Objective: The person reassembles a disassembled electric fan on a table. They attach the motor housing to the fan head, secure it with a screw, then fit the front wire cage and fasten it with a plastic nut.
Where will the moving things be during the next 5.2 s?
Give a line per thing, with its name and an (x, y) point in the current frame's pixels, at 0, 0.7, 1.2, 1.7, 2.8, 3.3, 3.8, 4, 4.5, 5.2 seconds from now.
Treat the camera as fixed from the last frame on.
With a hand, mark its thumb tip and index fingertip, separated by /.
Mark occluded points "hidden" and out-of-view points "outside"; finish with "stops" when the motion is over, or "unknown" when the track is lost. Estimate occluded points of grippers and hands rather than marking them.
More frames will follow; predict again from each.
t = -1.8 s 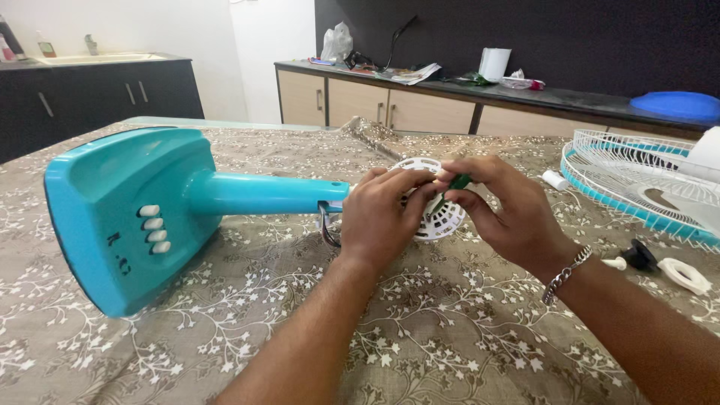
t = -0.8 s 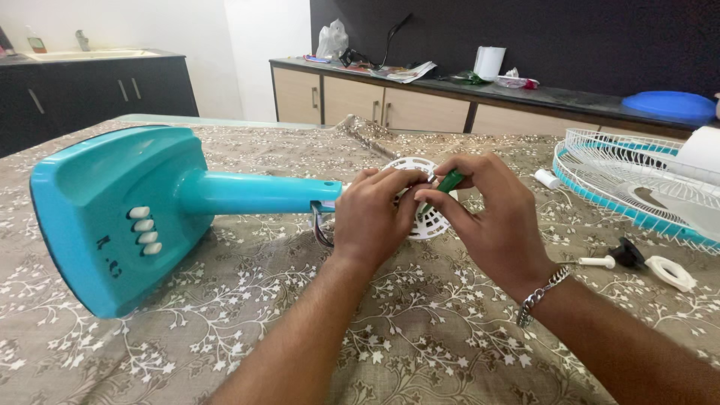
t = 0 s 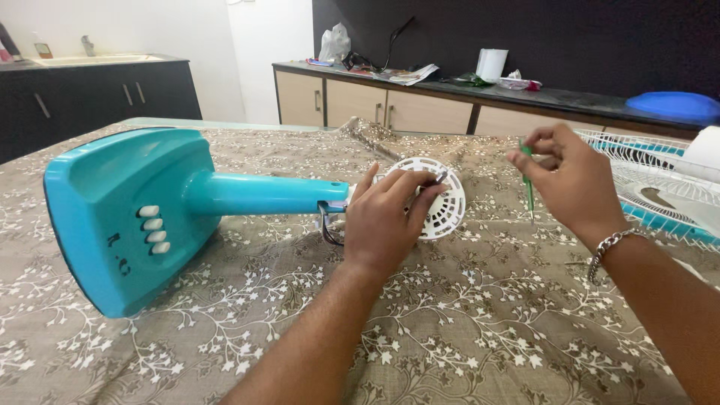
teal fan body with motor: (208, 197) (210, 192) (209, 192) (214, 191) (223, 185) (226, 182) (222, 196) stops
green screwdriver: (528, 180) (541, 230) stops
white plastic motor housing: (704, 152) (704, 152) (704, 152) hidden hidden hidden outside outside (489, 129) (552, 123)
left hand: (438, 189)/(431, 181) (443, 195)/(434, 184) (442, 195)/(435, 186) (443, 196)/(437, 186) (442, 233)/(445, 221) (446, 271)/(446, 257) (441, 187)/(421, 151) (428, 125)/(382, 116) (465, 135)/(397, 121) (514, 193)/(423, 112)
right hand: (512, 156)/(528, 149) (541, 196)/(557, 191) (659, 196)/(684, 183) (663, 145)/(686, 153) unknown

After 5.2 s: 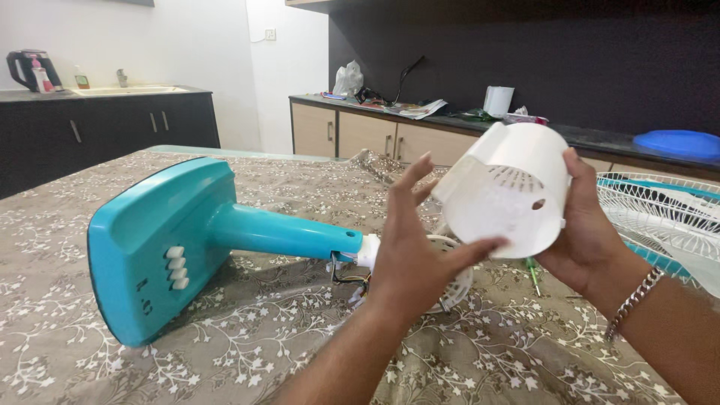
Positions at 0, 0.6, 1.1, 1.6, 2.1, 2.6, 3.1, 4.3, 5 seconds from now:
teal fan body with motor: (231, 228) (231, 228) (235, 230) (242, 232) (241, 214) (244, 194) (270, 197) (278, 207) (273, 207)
white plastic motor housing: (506, 189) (524, 230) (506, 236) (518, 239) (511, 240) (493, 238) (487, 224) (495, 229) (495, 229)
white plastic knob pin: (610, 303) (610, 303) (610, 303) (610, 303) (610, 303) (610, 303) hidden (467, 262) (450, 270)
left hand: (492, 238)/(416, 164) (358, 247)/(361, 260) (332, 250)/(332, 262) (347, 219)/(350, 242) (339, 212)/(345, 222) (324, 189)/(342, 198) (340, 208)/(349, 221) (446, 244)/(428, 242) (436, 243)/(432, 252)
right hand: (571, 152)/(509, 160) (564, 215)/(554, 212) (540, 223)/(546, 218) (550, 228)/(574, 223) (546, 229)/(564, 230) (525, 222)/(539, 230) (510, 202)/(508, 219) (472, 267)/(471, 268) (452, 283)/(453, 273)

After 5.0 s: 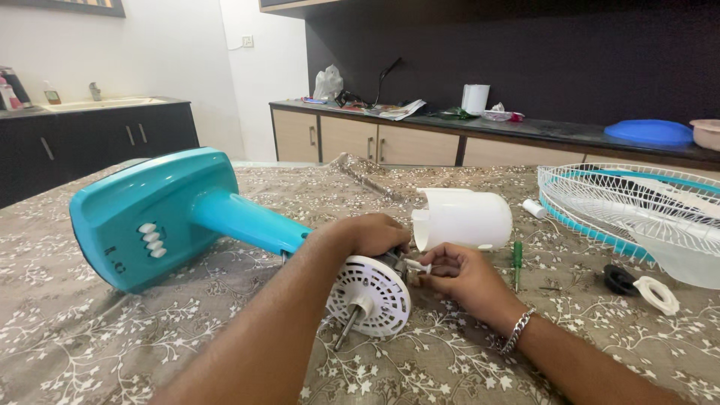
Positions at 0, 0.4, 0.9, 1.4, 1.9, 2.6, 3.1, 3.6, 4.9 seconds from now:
left hand: (405, 239)/(403, 249) (404, 237)/(400, 233) stops
right hand: (423, 279)/(424, 268) (424, 277)/(424, 272) (417, 271)/(417, 260) (424, 266)/(414, 260) (422, 271)/(414, 264) (426, 262)/(419, 254) (423, 267)/(418, 257) (420, 273)/(419, 248) (418, 265)/(411, 254)

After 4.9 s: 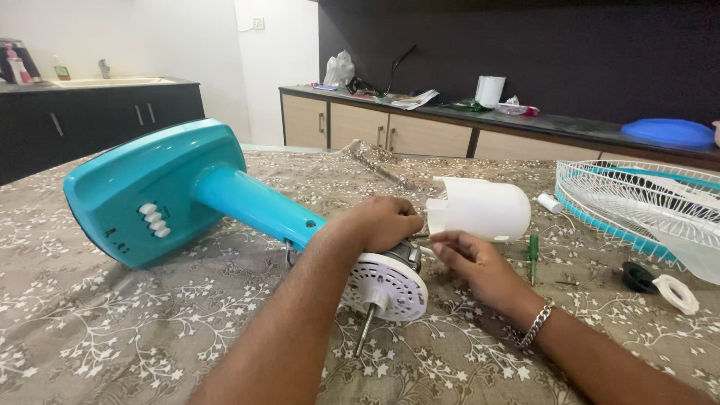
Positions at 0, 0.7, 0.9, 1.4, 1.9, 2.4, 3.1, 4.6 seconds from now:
teal fan body with motor: (228, 191) (231, 196) (232, 195) (231, 195) (233, 195) (237, 197) (241, 195) (246, 196)
left hand: (420, 223)/(412, 218) (419, 225)/(412, 220) (419, 225)/(412, 221) (419, 224)/(413, 218) (419, 225)/(412, 219) (421, 227)/(415, 222) (419, 227)/(414, 225) (311, 201)/(323, 225)
right hand: (433, 253)/(426, 242) (438, 257)/(433, 246) (438, 253)/(431, 248) (436, 258)/(432, 240) (434, 263)/(434, 239) (438, 250)/(439, 241) (458, 220)/(480, 207) (508, 191)/(510, 189)

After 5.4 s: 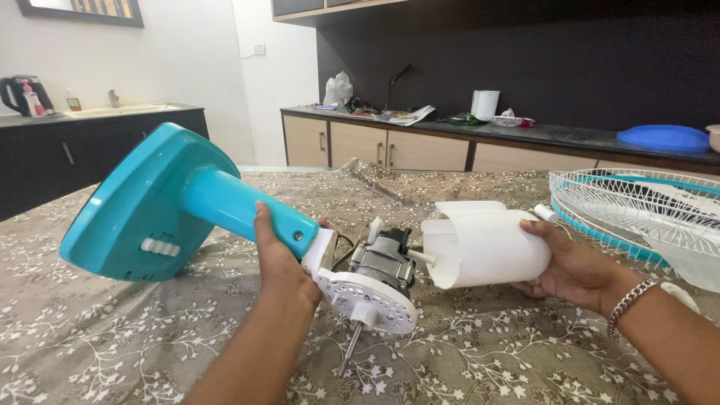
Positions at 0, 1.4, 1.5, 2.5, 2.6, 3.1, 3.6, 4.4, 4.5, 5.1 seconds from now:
teal fan body with motor: (223, 202) (222, 178) (225, 172) (226, 167) (230, 172) (230, 181) (246, 193) (243, 185) (237, 186) (242, 185)
white plastic motor housing: (484, 244) (408, 264) (409, 267) (409, 272) (411, 274) (424, 256) (408, 269) (392, 248) (392, 249) (393, 269)
left hand: (256, 207)/(295, 218) (271, 193)/(308, 206) (274, 191)/(311, 205) (276, 190)/(313, 204) (276, 193)/(313, 208) (268, 195)/(311, 210) (277, 196)/(320, 216) (273, 183)/(306, 204) stops
right hand: (522, 219)/(503, 237) (435, 233)/(406, 207) (434, 235)/(406, 208) (435, 236)/(403, 207) (434, 230)/(402, 210) (441, 215)/(416, 202) (426, 214)/(408, 241) (415, 196)/(391, 192) (414, 195)/(389, 197) (433, 224)/(398, 213)

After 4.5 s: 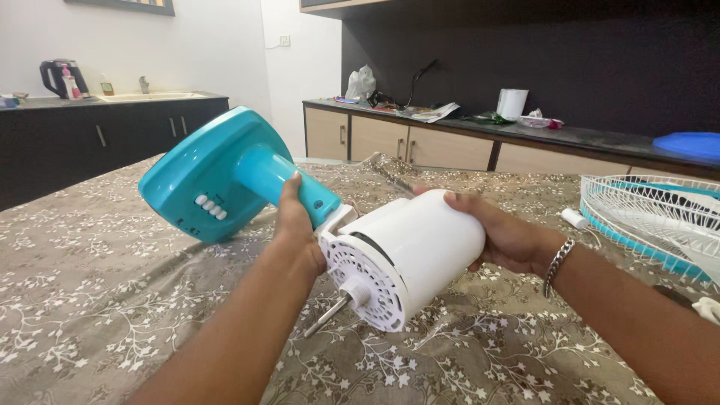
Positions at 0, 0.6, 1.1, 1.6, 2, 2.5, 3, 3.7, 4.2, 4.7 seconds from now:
teal fan body with motor: (262, 175) (268, 174) (273, 178) (264, 179) (277, 173) (283, 181) (286, 182) (274, 182) (271, 180) (292, 184)
white plastic motor housing: (419, 247) (418, 267) (419, 269) (426, 248) (438, 255) (435, 265) (431, 261) (448, 254) (428, 263) (425, 267)
left hand: (294, 176)/(327, 198) (297, 179)/(328, 199) (303, 180)/(337, 203) (298, 182)/(330, 200) (312, 180)/(345, 199) (318, 187)/(345, 207) (362, 212)/(388, 228) (355, 214)/(377, 220) (356, 210)/(374, 223) (369, 211)/(388, 230)
right hand: (444, 194)/(415, 194) (462, 224)/(423, 211) (460, 224)/(423, 207) (484, 207)/(447, 201) (487, 210)/(450, 212) (481, 213)/(447, 213) (475, 220)/(444, 205) (495, 218)/(469, 207) (471, 219)/(437, 212) (466, 218)/(429, 214)

